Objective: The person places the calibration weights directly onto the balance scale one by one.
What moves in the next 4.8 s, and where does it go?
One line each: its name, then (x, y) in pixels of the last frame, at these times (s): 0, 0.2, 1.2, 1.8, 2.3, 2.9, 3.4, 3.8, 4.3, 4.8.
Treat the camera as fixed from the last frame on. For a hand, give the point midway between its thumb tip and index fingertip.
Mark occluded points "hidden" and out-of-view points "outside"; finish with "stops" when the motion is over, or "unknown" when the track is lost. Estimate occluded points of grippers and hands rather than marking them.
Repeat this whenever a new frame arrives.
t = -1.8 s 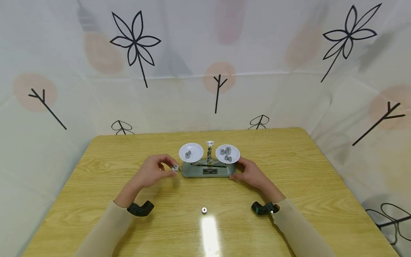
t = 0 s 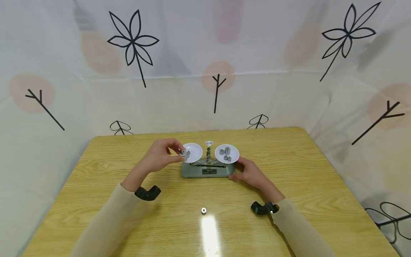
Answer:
left hand: (190, 156) (190, 157) (192, 155) (193, 155) (190, 155) (185, 162) (188, 174) (195, 189) (207, 204) (209, 210)

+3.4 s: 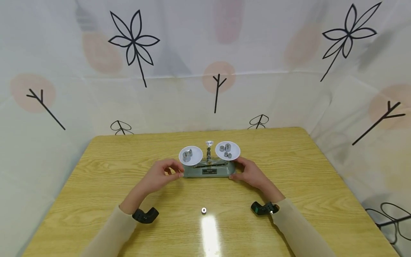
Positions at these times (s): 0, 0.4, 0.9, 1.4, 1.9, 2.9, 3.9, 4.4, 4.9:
small silver calibration weight: (204, 211) (204, 211) (204, 211) (204, 211) (204, 211) (202, 213) (199, 204) (197, 195) (193, 182)
left hand: (188, 174) (195, 189) (207, 204) (209, 210) (210, 215) (209, 217) (205, 208) (203, 198) (199, 184)

